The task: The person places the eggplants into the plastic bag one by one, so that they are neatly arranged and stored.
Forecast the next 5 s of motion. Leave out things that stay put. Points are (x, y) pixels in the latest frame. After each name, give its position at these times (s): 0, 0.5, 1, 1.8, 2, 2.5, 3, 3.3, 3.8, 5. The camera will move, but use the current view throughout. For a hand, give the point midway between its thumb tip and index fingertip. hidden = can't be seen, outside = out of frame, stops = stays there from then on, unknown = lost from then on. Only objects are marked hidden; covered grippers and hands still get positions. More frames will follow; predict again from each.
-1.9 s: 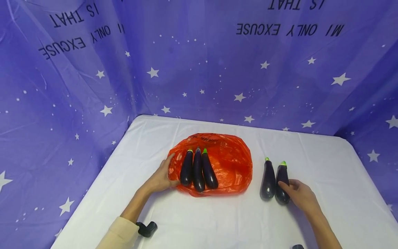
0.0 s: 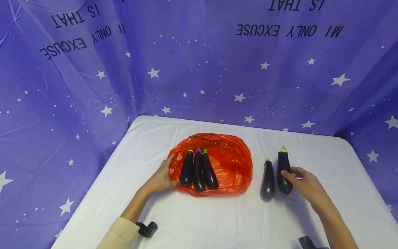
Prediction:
dark purple eggplant with green stem: (284, 172) (262, 164) (237, 165) (222, 168) (220, 167) (218, 169) (214, 173) stops
right hand: (285, 171) (262, 162) (236, 165) (222, 169) (221, 169) (218, 172) (213, 176) (214, 175) (224, 173) (271, 182)

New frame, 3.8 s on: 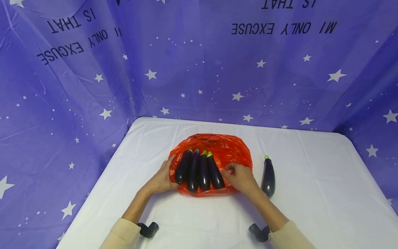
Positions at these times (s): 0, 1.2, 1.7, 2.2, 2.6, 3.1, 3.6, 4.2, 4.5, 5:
dark purple eggplant with green stem: (269, 178) (268, 180) (271, 176) (270, 169) (254, 164) (226, 172) (224, 174) (224, 168) stops
right hand: (223, 172) (270, 179) (273, 175) (271, 168) (254, 163) (228, 170) (226, 175) (229, 169) stops

